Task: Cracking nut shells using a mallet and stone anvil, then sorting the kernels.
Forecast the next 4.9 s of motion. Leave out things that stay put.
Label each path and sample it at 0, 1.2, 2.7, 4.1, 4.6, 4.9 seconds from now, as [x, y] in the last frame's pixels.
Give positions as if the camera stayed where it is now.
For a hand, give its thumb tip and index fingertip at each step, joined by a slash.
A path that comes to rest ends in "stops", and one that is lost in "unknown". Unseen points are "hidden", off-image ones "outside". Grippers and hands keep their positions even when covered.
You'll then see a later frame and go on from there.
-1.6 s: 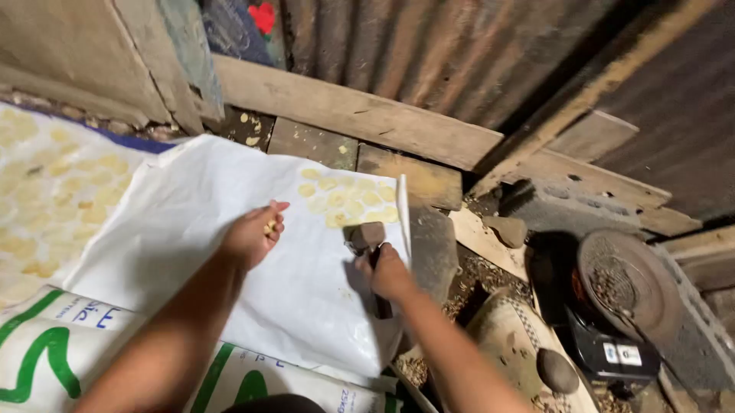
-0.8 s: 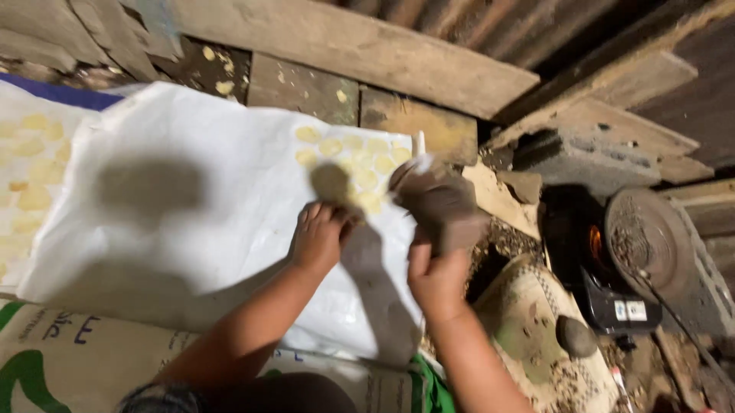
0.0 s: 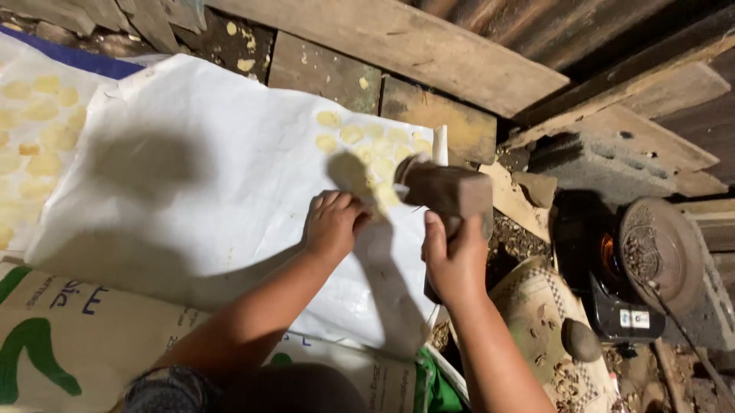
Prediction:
short-handled metal mallet: [446, 201] [391, 194] [378, 182] [348, 170] [337, 186] [342, 163]
left hand: [368, 218]/[362, 211] [344, 211]/[339, 206] [314, 206]/[310, 194] [296, 189]/[300, 175] [292, 200]/[287, 190] [290, 213]/[283, 197]
right hand: [423, 218]/[447, 226] [384, 209]/[403, 210] [367, 202]/[392, 195] [338, 188]/[357, 193] [331, 206]/[352, 199] [332, 186]/[359, 180]

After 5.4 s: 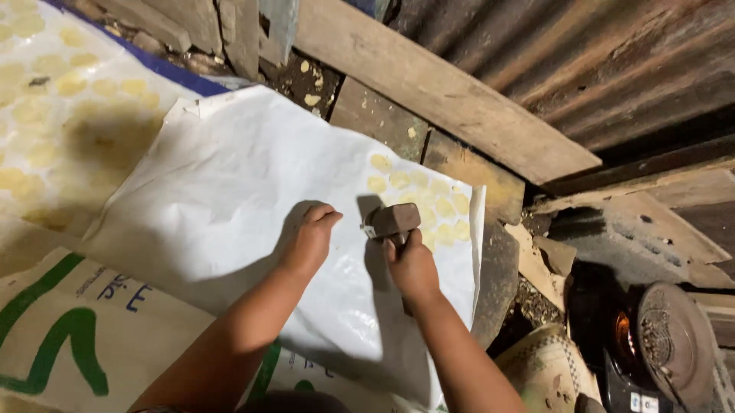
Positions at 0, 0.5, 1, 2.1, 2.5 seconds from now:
short-handled metal mallet: [395, 227] [376, 198] [377, 196] [374, 190] [396, 242]
left hand: [332, 225]/[342, 217] [339, 199]/[335, 177] [334, 225]/[342, 216] [322, 234]/[327, 217] [319, 229]/[323, 217]
right hand: [388, 244]/[406, 243] [375, 209]/[381, 224] [372, 213]/[390, 210] [370, 203]/[390, 204] [385, 258]/[401, 254]

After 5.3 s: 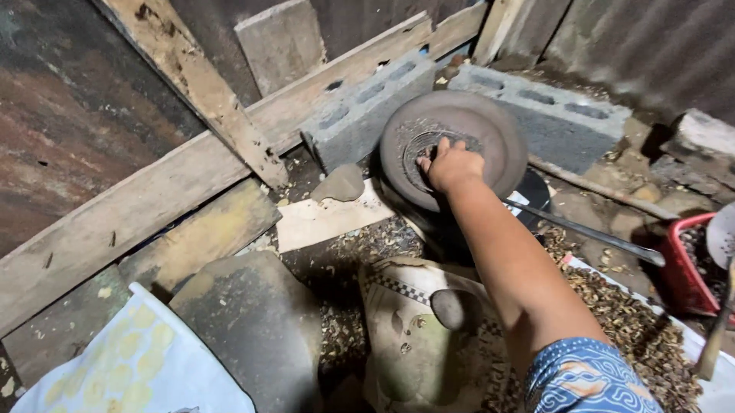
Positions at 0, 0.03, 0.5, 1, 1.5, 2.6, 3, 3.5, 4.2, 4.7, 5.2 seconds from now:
round grey hand stone: [454, 309] [454, 309] [454, 309] [450, 307] [515, 345] [480, 368] [483, 354] [474, 345] [459, 351] [457, 362] [450, 365]
handful of roasted brown nuts: hidden hidden [438, 151] [438, 349] hidden hidden hidden hidden hidden hidden hidden
right hand: [422, 160]/[448, 153] [421, 159]/[444, 154] [437, 148]/[437, 150] [441, 319]/[435, 302] [511, 343]/[505, 325] [484, 391]/[480, 356] [485, 381]/[481, 342] [473, 367]/[470, 334] [464, 382]/[457, 348] [463, 392]/[456, 357] [456, 389]/[447, 352]

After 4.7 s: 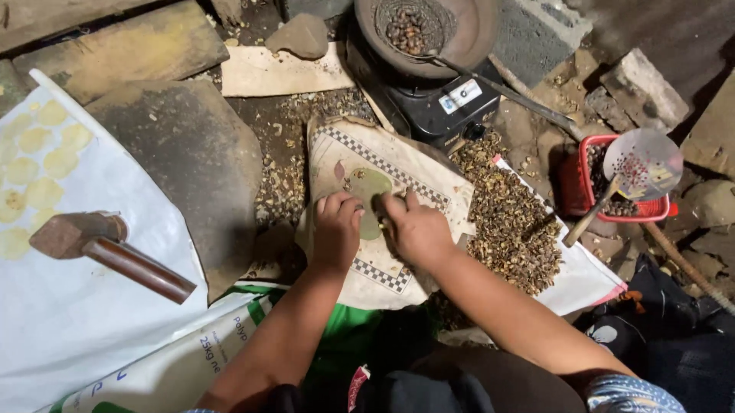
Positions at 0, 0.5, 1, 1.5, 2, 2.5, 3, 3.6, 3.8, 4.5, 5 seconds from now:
round grey hand stone: [387, 206] [381, 205] [384, 199] [384, 194] [394, 209] [388, 194] [384, 193] [380, 192] [388, 186] [390, 197] [386, 195]
left hand: [363, 213]/[362, 205] [365, 216]/[365, 200] [369, 212]/[367, 201] [358, 216]/[360, 200] [374, 212]/[369, 204] [354, 208]/[363, 199] [369, 214]/[362, 197] [354, 201]/[353, 184] [357, 197]/[355, 182] [371, 206]/[366, 199] [364, 213]/[358, 196]
right hand: [388, 224]/[388, 196] [383, 216]/[382, 188] [389, 219]/[386, 194] [387, 208]/[390, 182] [396, 225]/[392, 196] [386, 208]/[388, 181] [386, 213]/[385, 183] [381, 207]/[385, 182] [387, 197]/[389, 172] [391, 214]/[395, 188] [387, 206]/[393, 183]

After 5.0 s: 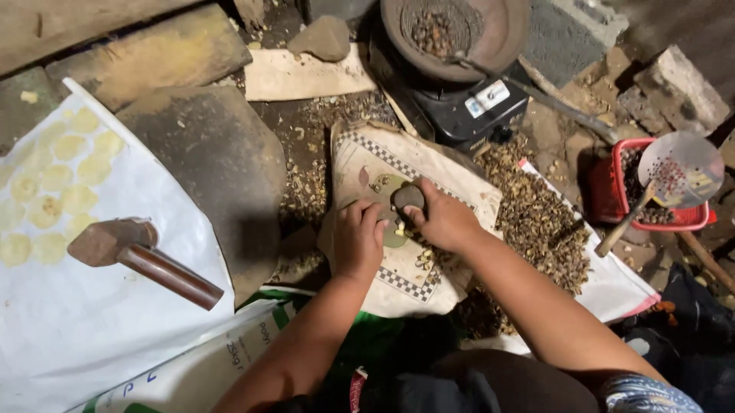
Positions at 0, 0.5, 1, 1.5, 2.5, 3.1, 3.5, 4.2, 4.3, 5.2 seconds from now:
round grey hand stone: [408, 200] [437, 179] [441, 190] stops
handful of pale yellow kernels: [416, 247] [416, 247] [416, 247] [416, 247] [416, 247] hidden hidden [364, 249] [351, 246] [181, 216]
left hand: [386, 219]/[380, 202] [385, 227]/[382, 207] [381, 285]/[389, 261] [399, 282]/[409, 265] [404, 244]/[401, 240] [381, 254]/[394, 247] [381, 243]/[388, 241] [357, 227]/[366, 231] [344, 221]/[354, 223] [357, 248]/[358, 223]
right hand: [410, 213]/[415, 189] [436, 203]/[428, 176] [397, 221]/[398, 219] [449, 246]/[448, 242] [427, 248]/[422, 242] [418, 230]/[416, 224] [426, 236]/[424, 232] [408, 235]/[409, 230] [404, 231]/[406, 228] [357, 243]/[354, 229]

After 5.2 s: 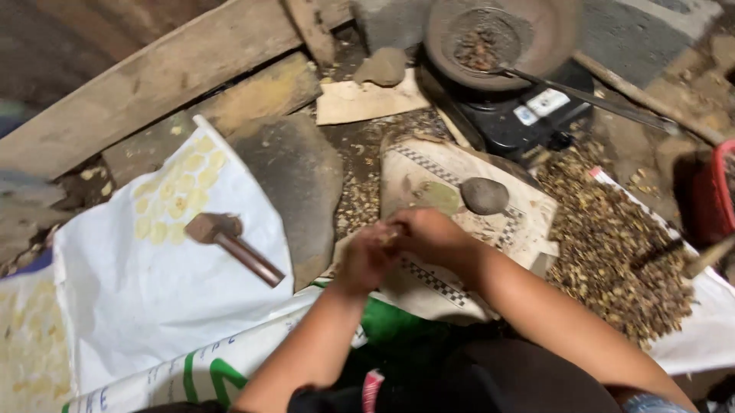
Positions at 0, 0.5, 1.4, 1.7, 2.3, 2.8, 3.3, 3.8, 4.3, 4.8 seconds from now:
short-handled metal mallet: [229, 240] [229, 240] [184, 124] [223, 172] [174, 136] [208, 152] [222, 165] [235, 191] [228, 184] [237, 186]
handful of pale yellow kernels: [248, 210] [145, 183] [133, 225] [133, 225] [133, 225] [133, 225] [133, 225] [133, 225] [133, 225] hidden
left hand: [394, 248]/[397, 225] [151, 157]/[176, 149] [227, 179]/[226, 173] [194, 216]/[185, 206] [227, 190]/[229, 185] [204, 269]/[204, 256] [197, 238]/[198, 230] [204, 207]/[196, 194] [199, 213]/[202, 207] [193, 225]/[167, 210]
right hand: [390, 241]/[389, 229] [277, 224]/[286, 210] [182, 157]/[198, 150] [218, 180]/[243, 177] [173, 162]/[192, 152] [209, 168]/[231, 155] [220, 177]/[247, 163] [232, 202]/[259, 195] [227, 196]/[254, 189] [237, 203]/[260, 186]

